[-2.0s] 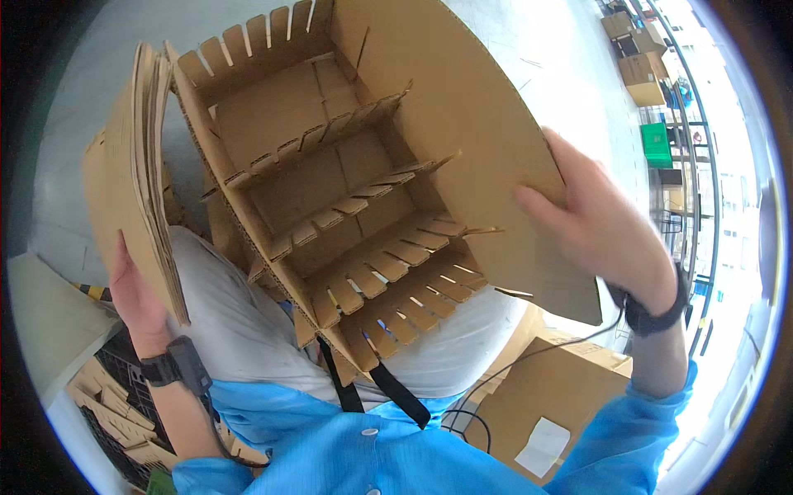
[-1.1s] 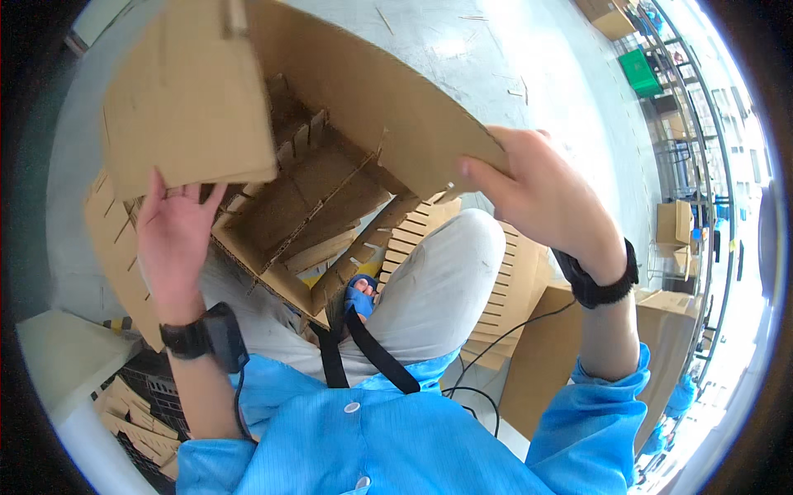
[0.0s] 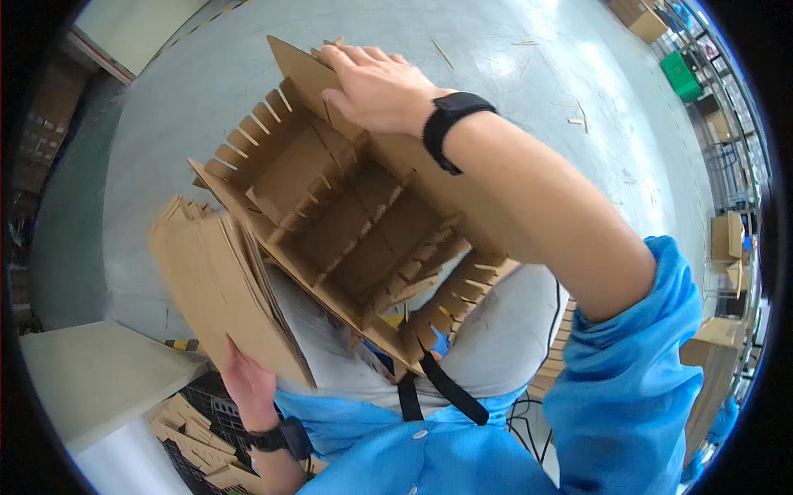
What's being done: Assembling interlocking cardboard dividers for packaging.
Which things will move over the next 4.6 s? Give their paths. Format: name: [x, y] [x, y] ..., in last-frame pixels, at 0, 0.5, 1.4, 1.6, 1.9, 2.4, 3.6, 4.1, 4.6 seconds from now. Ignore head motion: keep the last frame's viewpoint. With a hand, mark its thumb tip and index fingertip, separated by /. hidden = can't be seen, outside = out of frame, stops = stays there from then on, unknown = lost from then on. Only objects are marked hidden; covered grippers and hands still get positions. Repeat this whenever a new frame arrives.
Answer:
cardboard divider grid: [359, 229] [361, 212] [374, 211] [361, 208] [351, 208] [360, 216] [354, 214] stops
slotted cardboard sheet: [396, 148] [379, 158] [403, 151] [373, 144] [375, 157] [354, 157] hidden hidden hidden
slotted cardboard sheet: [235, 297] [234, 288] [231, 279] [233, 286] [233, 301] [222, 279] [134, 318] [250, 286] [214, 316]
left hand: [220, 344]/[224, 321] [219, 335]/[229, 313] [221, 320]/[231, 297] [219, 332]/[227, 309] [220, 340]/[227, 317] [210, 325]/[223, 304] [231, 446]/[204, 418] [274, 387]/[277, 374] [233, 386]/[198, 334]
right hand: [326, 92]/[331, 49] [316, 102]/[322, 76] [447, 215]/[450, 167] [415, 203]/[419, 147] [296, 108]/[310, 67] [293, 104]/[311, 72] [291, 412]/[271, 335] [312, 401]/[312, 335] [266, 447]/[254, 361]

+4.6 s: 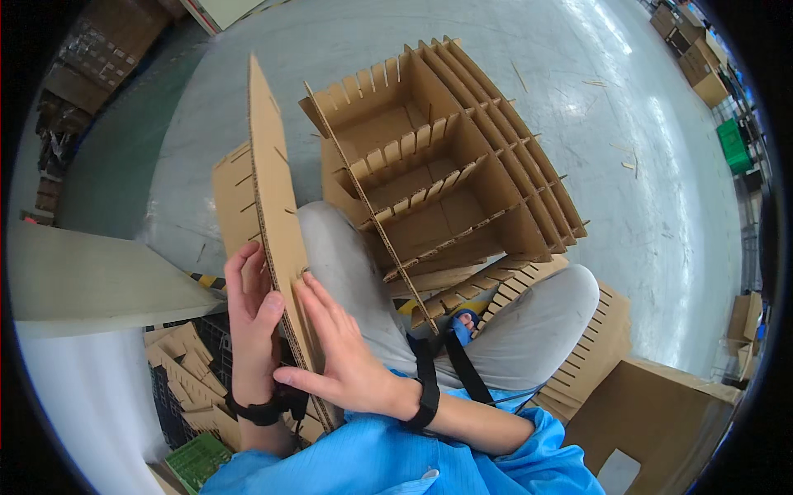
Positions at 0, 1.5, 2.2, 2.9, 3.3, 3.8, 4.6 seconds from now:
slotted cardboard sheet: hidden [502, 138] [504, 142] [480, 131] [491, 144] [497, 144] [487, 135]
slotted cardboard sheet: [279, 229] [326, 252] [319, 243] [388, 259] stops
left hand: [278, 293]/[255, 243] [305, 297]/[300, 276] [346, 297]/[351, 287] outside outside outside outside
right hand: [282, 370]/[305, 279] [514, 91]/[519, 95] [499, 82]/[508, 80] [475, 84]/[485, 81] [476, 89]/[482, 90] [536, 170]/[547, 178] [538, 186]/[556, 192]

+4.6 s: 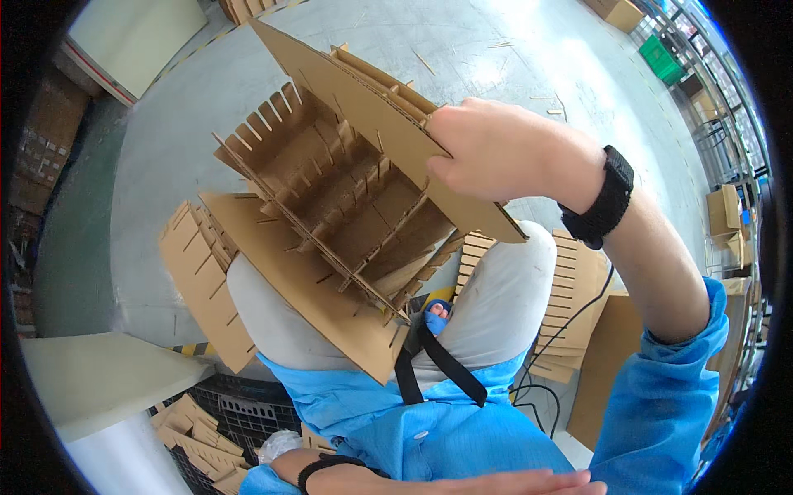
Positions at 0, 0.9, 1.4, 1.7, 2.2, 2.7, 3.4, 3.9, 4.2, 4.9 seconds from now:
slotted cardboard sheet: [384, 130] [396, 133] [401, 129] [405, 127] [405, 125] [407, 130] [405, 132] [393, 128] [398, 141] [411, 117]
left hand: outside outside outside outside [364, 421]/[445, 403] unknown
right hand: [448, 161]/[472, 160] [477, 153]/[486, 146] [481, 151]/[497, 150] [485, 153]/[494, 153] [479, 154]/[496, 151] [487, 147]/[492, 144] [467, 145]/[474, 140] [463, 167]/[477, 165] [440, 140]/[455, 125] [367, 37]/[365, 41]

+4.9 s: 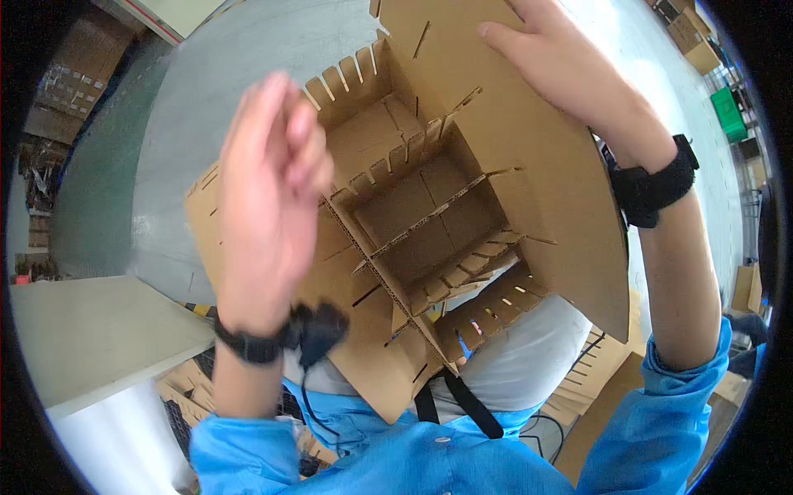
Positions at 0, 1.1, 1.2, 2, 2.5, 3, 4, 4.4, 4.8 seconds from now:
cardboard divider grid: [421, 210] [431, 197] [455, 203] [428, 166] [428, 197] [422, 198] [436, 185] stops
slotted cardboard sheet: [527, 155] [456, 145] [474, 158] [475, 134] [459, 134] [447, 143] [488, 207] hidden hidden
slotted cardboard sheet: [353, 316] [353, 316] [353, 316] [353, 316] [353, 316] [353, 316] [353, 316] [312, 280] [304, 275]
left hand: [271, 82]/[292, 95] [372, 77]/[367, 68] [401, 40]/[395, 28] [379, 31]/[368, 4] [347, 83]/[340, 85] [346, 66]/[331, 53] [278, 126]/[281, 90] [296, 372]/[289, 365] [301, 352]/[293, 333]
right hand: [496, 26]/[482, 27] [430, 88]/[436, 81] [431, 97]/[438, 86] [460, 178]/[463, 122] [396, 79]/[398, 55] [375, 74]/[393, 60] [446, 359]/[438, 311] [328, 338]/[336, 289] [341, 317]/[331, 280]

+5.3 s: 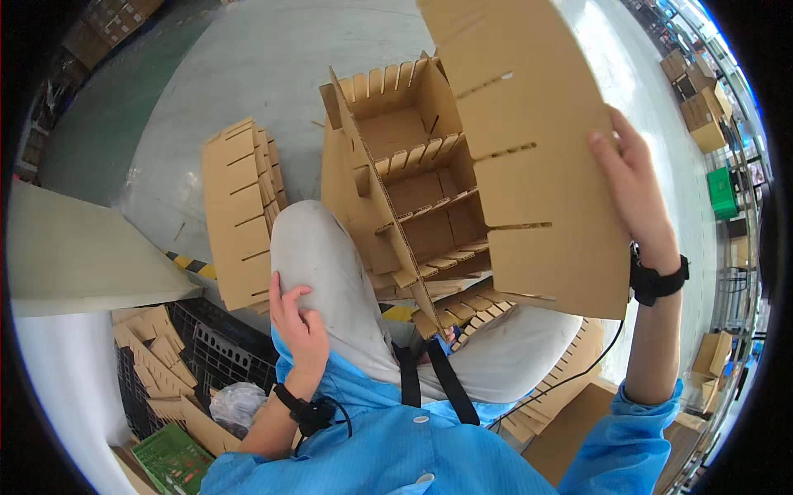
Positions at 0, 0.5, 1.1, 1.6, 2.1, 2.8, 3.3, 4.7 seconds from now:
cardboard divider grid: [415, 198] [415, 198] [415, 198] [415, 198] [455, 186] [460, 170] [446, 192] [440, 190]
slotted cardboard sheet: [539, 161] [519, 171] [474, 176] [448, 169] [467, 174] [492, 164] [491, 180] [475, 180]
left hand: [301, 314]/[303, 291] [294, 315]/[293, 294] [451, 117]/[453, 89] [432, 61]/[423, 33] [443, 66]/[429, 42] [449, 61]/[440, 49] [453, 148]/[443, 140] [419, 27]/[387, 28]
right hand: [596, 130]/[582, 108] [551, 139]/[547, 127] [484, 176]/[491, 154] [435, 131]/[442, 91] [492, 225]/[494, 193] [534, 244]/[529, 210] [486, 143]/[495, 149] [488, 152]/[494, 160]

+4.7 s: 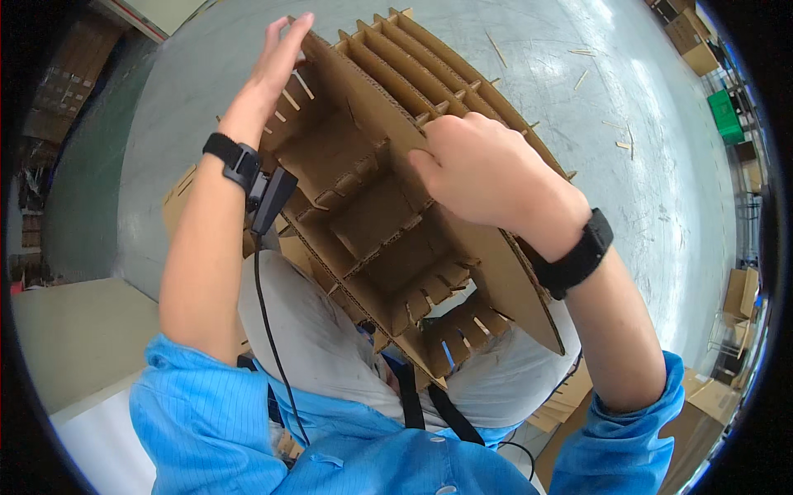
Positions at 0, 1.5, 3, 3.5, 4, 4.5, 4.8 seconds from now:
cardboard divider grid: [396, 204] [441, 249] [423, 197] [416, 218] [423, 196] [426, 180] [430, 187]
slotted cardboard sheet: [434, 186] [487, 234] [476, 211] [453, 187] [415, 154] [429, 178] [440, 163]
left hand: [309, 15]/[288, 26] [480, 371]/[490, 332] [482, 328]/[491, 303] [344, 68]/[344, 34] [362, 36]/[348, 16] [400, 45]/[402, 20] [450, 49]/[432, 20]
right hand: [431, 160]/[444, 165] [531, 298]/[552, 302] [534, 311]/[554, 314] [445, 139]/[447, 102] [421, 154]/[421, 127] [423, 291]/[439, 215] [433, 274]/[443, 205]

